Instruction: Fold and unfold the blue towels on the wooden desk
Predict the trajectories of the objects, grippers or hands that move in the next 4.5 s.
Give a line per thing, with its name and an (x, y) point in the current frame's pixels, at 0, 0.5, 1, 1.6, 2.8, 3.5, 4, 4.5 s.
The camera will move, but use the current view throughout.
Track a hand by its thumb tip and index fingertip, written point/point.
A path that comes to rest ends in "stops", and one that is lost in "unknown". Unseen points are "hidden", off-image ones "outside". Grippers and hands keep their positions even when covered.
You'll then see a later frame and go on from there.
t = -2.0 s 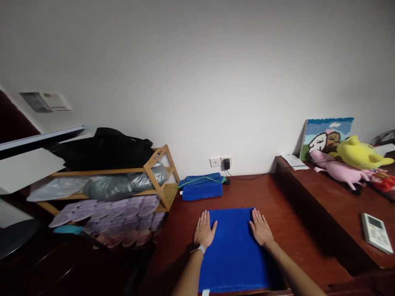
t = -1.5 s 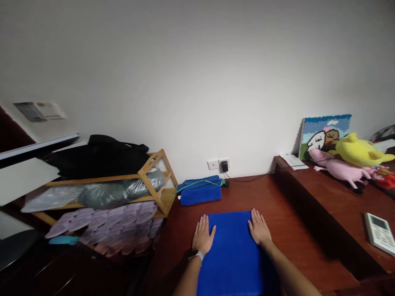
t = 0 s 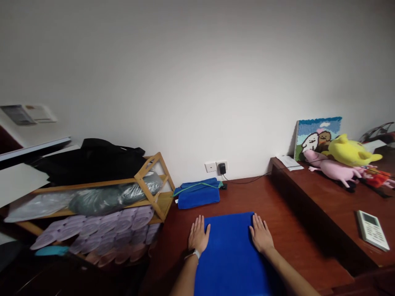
left hand: (209, 225)/(203, 215) (210, 225)/(208, 213) (251, 237)/(246, 223) (210, 242)/(202, 230) (222, 259)/(215, 243) (211, 267)/(205, 250) (217, 277)/(216, 256) outside/(237, 270)
right hand: (250, 226)/(253, 216) (251, 231)/(252, 219) (252, 232)/(252, 220) (252, 232)/(253, 221) (255, 246)/(256, 232) (259, 267)/(259, 249) stops

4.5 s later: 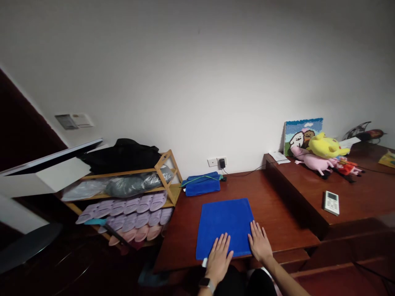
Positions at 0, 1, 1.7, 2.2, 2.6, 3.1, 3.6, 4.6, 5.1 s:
left hand: (231, 252)/(231, 236) (214, 257)/(217, 261) (215, 262)/(218, 266) (212, 261)/(217, 267) (217, 253)/(222, 255) (225, 239)/(227, 225) (238, 214)/(237, 205) (211, 209)/(208, 204) (203, 209)/(201, 204)
right hand: (249, 235)/(251, 223) (250, 251)/(250, 254) (250, 254)/(252, 257) (250, 235)/(247, 232) (246, 225)/(247, 215) (242, 209)/(245, 201) stops

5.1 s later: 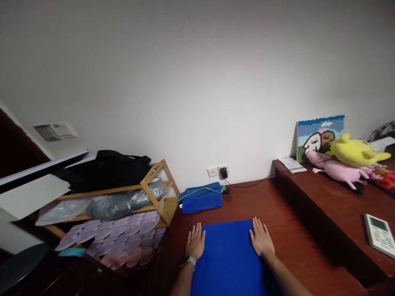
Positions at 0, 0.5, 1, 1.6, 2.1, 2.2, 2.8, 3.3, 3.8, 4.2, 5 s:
blue towel with white tag: (228, 258) (228, 258) (228, 258) (232, 262) (232, 264) (232, 263) (230, 267) stops
left hand: (204, 231)/(201, 223) (218, 289)/(219, 267) (210, 285)/(208, 264) outside outside outside outside outside/(265, 271) outside/(216, 288) outside/(208, 295) (236, 268)/(232, 250)
right hand: (251, 230)/(254, 220) (254, 250)/(254, 236) (259, 278)/(259, 257) outside/(270, 295) outside outside/(269, 295) (263, 290)/(265, 267) (267, 291)/(263, 268) (265, 290)/(264, 267) (261, 276)/(263, 256) (259, 270)/(261, 251)

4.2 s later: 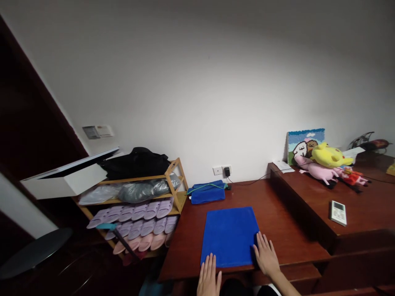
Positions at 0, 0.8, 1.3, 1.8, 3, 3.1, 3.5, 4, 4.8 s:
left hand: (216, 271)/(215, 256) (236, 241)/(232, 230) (214, 251)/(209, 239) (223, 242)/(220, 230) (214, 235)/(209, 226) (220, 230)/(216, 220) (245, 226)/(242, 217) (214, 228)/(209, 220) (247, 219)/(245, 211)
right hand: (254, 246)/(257, 234) (253, 243)/(256, 232) (253, 246)/(255, 234) (251, 237)/(253, 226) (248, 223)/(250, 215) (248, 224)/(250, 216) (249, 224)/(250, 216) (248, 219)/(250, 212) (248, 219)/(249, 211)

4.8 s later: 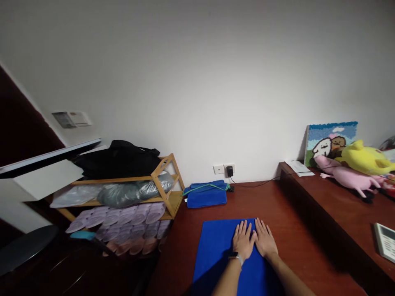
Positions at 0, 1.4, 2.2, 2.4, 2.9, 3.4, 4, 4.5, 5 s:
blue towel with white tag: (232, 257) (242, 254) (266, 226) (265, 223) (266, 209) (267, 198) stops
blue towel with white tag: (207, 197) (207, 197) (207, 197) (207, 197) (207, 197) (207, 197) (206, 198) (207, 222) (222, 247)
left hand: (253, 233)/(251, 222) (180, 250)/(180, 239) stops
right hand: (255, 232)/(256, 220) (231, 271)/(234, 251) (259, 240)/(259, 226) (257, 245)/(257, 230) unknown

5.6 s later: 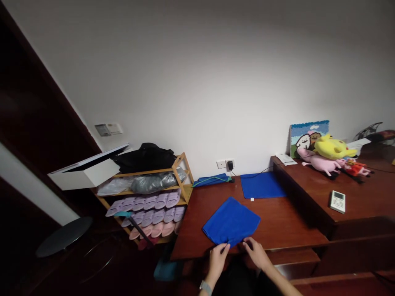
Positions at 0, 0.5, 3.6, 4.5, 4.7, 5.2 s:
blue towel with white tag: (231, 222) (234, 224) (234, 229) (237, 232) (236, 231) (240, 231)
left hand: (229, 244)/(231, 246) (238, 250)/(237, 243) (184, 254)/(183, 253) (199, 214)/(198, 209) stops
right hand: (243, 241)/(242, 241) (239, 244)/(243, 242) (299, 241)/(297, 240) (272, 209)/(273, 203) (273, 207)/(273, 203) (276, 206)/(277, 201)

